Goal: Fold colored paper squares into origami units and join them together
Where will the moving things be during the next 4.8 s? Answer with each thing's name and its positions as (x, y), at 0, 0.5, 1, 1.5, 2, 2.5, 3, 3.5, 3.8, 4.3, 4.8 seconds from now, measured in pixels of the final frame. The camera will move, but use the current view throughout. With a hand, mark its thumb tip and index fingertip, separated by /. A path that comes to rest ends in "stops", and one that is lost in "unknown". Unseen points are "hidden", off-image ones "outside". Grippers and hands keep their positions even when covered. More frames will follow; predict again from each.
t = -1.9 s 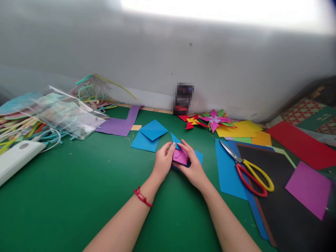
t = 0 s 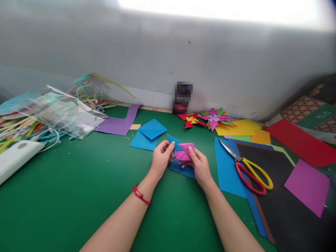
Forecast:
pink and blue origami piece: (182, 150) (184, 151) (185, 151) (180, 152) (180, 153) (179, 150) (182, 146) (185, 143) (194, 140) (194, 141) (195, 144)
left hand: (175, 143)/(173, 151) (178, 145)/(177, 151) (180, 147)/(180, 150) (180, 147)/(177, 151) (180, 148)/(177, 152) (180, 146)/(184, 149) (175, 143)/(179, 150) (177, 145)/(181, 151) (178, 145)/(182, 149) (179, 149)/(181, 150) (179, 156)/(176, 156)
right hand: (191, 148)/(182, 148) (191, 148)/(184, 150) (191, 149)/(183, 149) (184, 151)/(178, 152) (184, 152)/(178, 154) (179, 156)/(175, 166) (181, 153)/(178, 157) (187, 149)/(182, 156) (193, 147)/(188, 149) (197, 146)/(189, 154) (193, 147)/(186, 154)

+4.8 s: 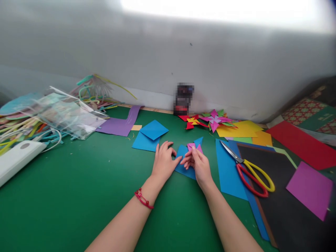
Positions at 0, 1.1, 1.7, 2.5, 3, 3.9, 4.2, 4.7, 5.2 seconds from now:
pink and blue origami piece: (195, 146) (202, 147) (202, 147) (182, 144) (189, 156) (189, 159) stops
blue paper square: (185, 162) (176, 145) (179, 144) (175, 147) stops
left hand: (180, 157)/(176, 158) (165, 142)/(164, 149) (171, 143)/(168, 148) (181, 149)/(184, 150) (187, 157)/(187, 157) (186, 159)/(186, 159) (186, 159)/(186, 156) (187, 159)/(187, 157) (188, 160)/(188, 159)
right hand: (194, 148)/(187, 155) (187, 151)/(186, 159) (189, 151)/(188, 157) (183, 156)/(192, 139) (203, 146)/(195, 145) (202, 146)/(195, 146) (202, 147)/(195, 146) (203, 146)/(197, 146) (205, 146)/(199, 146)

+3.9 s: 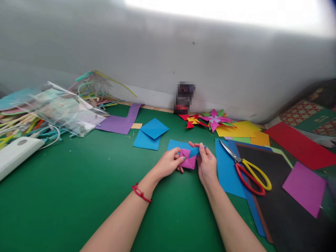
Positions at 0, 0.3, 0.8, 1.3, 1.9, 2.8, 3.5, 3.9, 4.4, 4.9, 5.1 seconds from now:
pink and blue origami piece: (190, 157) (189, 158) (190, 157) (191, 158) (190, 159) (189, 154) (203, 153) (209, 151) (217, 149) stops
blue paper square: (178, 146) (178, 146) (178, 146) (178, 146) (178, 146) (178, 146) (180, 155) (181, 162) (182, 160) (182, 157) (183, 157)
left hand: (187, 158)/(186, 158) (186, 158)/(186, 154) (187, 158)/(188, 155) (188, 159)/(188, 158) (188, 159)/(188, 158) (187, 155)/(187, 151) (175, 151)/(172, 139) (171, 150)/(175, 137) (173, 143)/(169, 133) (170, 140)/(170, 139) (171, 141)/(172, 141)
right hand: (202, 145)/(195, 145) (202, 146)/(195, 146) (204, 145)/(197, 146) (205, 145)/(199, 145) (203, 145)/(197, 146) (193, 148)/(192, 142) (212, 151)/(233, 139) (194, 151)/(200, 137) (193, 150)/(191, 147) stops

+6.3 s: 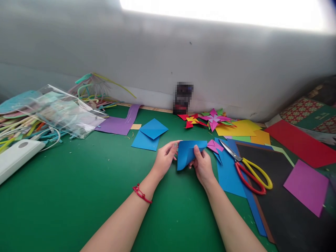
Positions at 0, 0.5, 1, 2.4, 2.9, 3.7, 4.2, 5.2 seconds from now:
blue paper square: (188, 152) (190, 150) (188, 148) (188, 144) (190, 151) (190, 144) (185, 147) (192, 149)
left hand: (178, 145)/(182, 142) (190, 159)/(185, 140) (179, 146)/(176, 142) (185, 152)/(183, 150) (187, 154)/(183, 160) (182, 148)/(181, 142) (175, 143)/(172, 135) (182, 159)/(181, 146)
right hand: (195, 147)/(192, 149) (192, 149)/(192, 152) (215, 145)/(201, 139) (195, 148)/(195, 140) (194, 147)/(197, 145) (201, 146)/(200, 139) (217, 143)/(199, 140) (205, 148)/(203, 146)

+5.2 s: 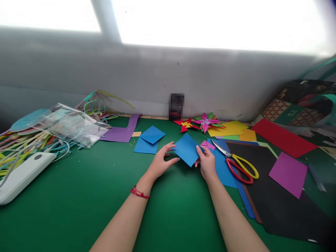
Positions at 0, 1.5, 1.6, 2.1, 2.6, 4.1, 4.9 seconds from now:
blue paper square: (187, 149) (188, 155) (188, 155) (184, 155) (185, 156) (184, 159) (183, 160)
left hand: (178, 158)/(177, 147) (182, 160)/(181, 154) (182, 158)/(181, 155) (181, 156)/(178, 157) (180, 156)/(179, 157) (178, 152)/(178, 157) (176, 151)/(176, 159)
right hand: (197, 147)/(197, 146) (186, 152)/(188, 149) (185, 152)/(188, 149) (187, 153)/(190, 154) (186, 154)/(190, 154) (185, 156)/(189, 156) (184, 157)/(188, 156)

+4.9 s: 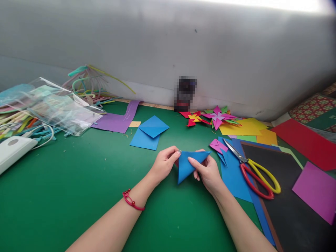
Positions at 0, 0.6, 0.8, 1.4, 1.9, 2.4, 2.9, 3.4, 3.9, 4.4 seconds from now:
left hand: (181, 151)/(180, 161) (184, 153)/(183, 155) (184, 152)/(183, 156) (183, 152)/(182, 156) (181, 151)/(180, 156) stops
right hand: (190, 159)/(195, 157) (191, 158)/(196, 156) (191, 158)/(196, 156) (190, 158)/(195, 157) (191, 157)/(193, 157) (190, 157)/(192, 159) (191, 157)/(189, 164) (194, 155)/(192, 170) (199, 152)/(197, 165) (206, 151)/(201, 159)

